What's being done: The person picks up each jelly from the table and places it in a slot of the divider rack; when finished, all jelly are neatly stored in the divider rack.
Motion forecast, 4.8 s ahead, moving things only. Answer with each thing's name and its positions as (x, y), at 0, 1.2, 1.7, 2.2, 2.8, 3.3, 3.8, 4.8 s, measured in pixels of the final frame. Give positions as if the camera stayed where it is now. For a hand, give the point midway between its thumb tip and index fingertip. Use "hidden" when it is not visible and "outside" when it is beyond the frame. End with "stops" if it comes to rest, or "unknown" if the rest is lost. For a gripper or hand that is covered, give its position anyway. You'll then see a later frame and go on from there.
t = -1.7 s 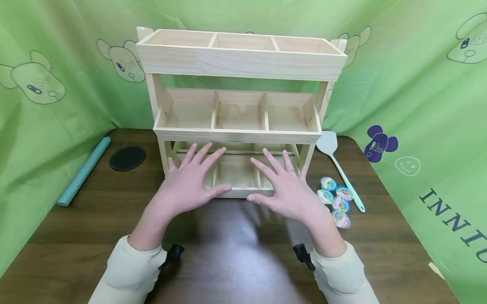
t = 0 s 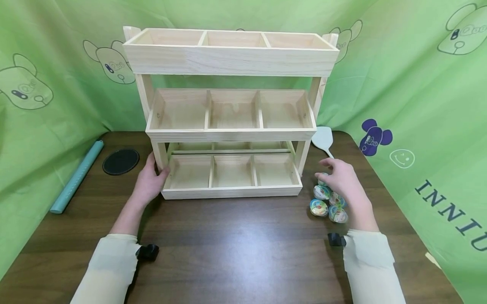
small jelly cup with colorful lid: (322, 180) (325, 178) (325, 178) (320, 170) (297, 172) (269, 175) (253, 170) (222, 167)
right hand: (323, 169) (325, 176) (326, 176) (320, 169) (295, 173) (267, 177) (251, 173) (219, 170)

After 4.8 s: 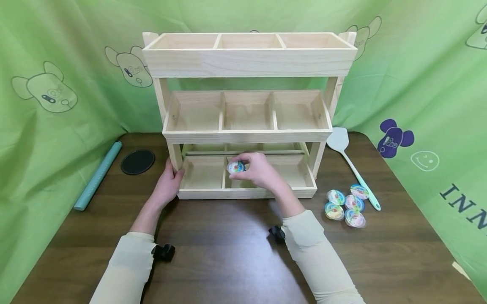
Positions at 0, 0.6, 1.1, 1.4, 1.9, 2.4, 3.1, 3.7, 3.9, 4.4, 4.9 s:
small jelly cup with colorful lid: (236, 168) (222, 169) (210, 168) (206, 169) (203, 168) (197, 169) (193, 170) stops
right hand: (233, 171) (218, 170) (206, 170) (201, 170) (200, 170) (197, 171) (197, 172) (198, 170) (201, 166) (214, 164) (236, 168)

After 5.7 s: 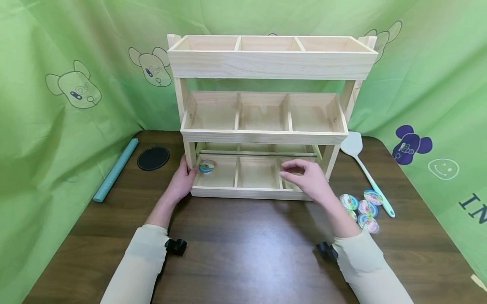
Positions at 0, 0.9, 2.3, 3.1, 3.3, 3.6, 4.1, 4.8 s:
small jelly cup with colorful lid: (373, 197) hidden (372, 193) (371, 186) (368, 184) (354, 180) (317, 186) (301, 183)
right hand: (285, 171) (334, 172) (377, 191) (377, 186) (373, 182) (357, 179) (319, 187) (303, 185)

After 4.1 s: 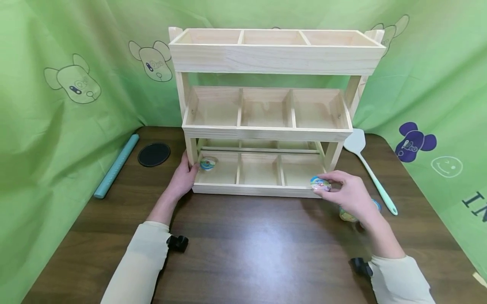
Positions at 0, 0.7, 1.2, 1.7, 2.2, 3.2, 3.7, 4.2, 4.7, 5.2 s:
small jelly cup with colorful lid: (320, 184) (304, 181) (282, 180) (257, 180) (237, 179) (224, 172) (219, 171) stops
right hand: (322, 185) (305, 183) (282, 182) (256, 182) (237, 181) (223, 173) (218, 174) (217, 175) (217, 176) (220, 163)

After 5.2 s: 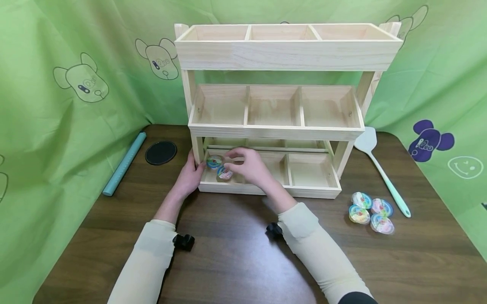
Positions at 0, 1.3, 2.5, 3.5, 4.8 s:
right hand: (227, 162) (292, 177) (354, 190) (366, 197) (367, 194)

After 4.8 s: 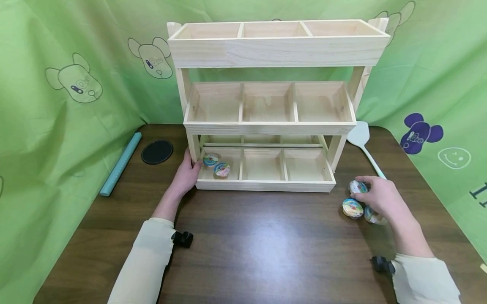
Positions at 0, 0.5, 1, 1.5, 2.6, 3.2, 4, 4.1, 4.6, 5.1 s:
small jelly cup with colorful lid: (358, 188) (356, 178) (337, 172) (308, 167) (266, 164) (255, 164) (251, 159) stops
right hand: (360, 188) (356, 179) (337, 172) (309, 167) (264, 166) (252, 167) (248, 161) (249, 161) (254, 161) (259, 159)

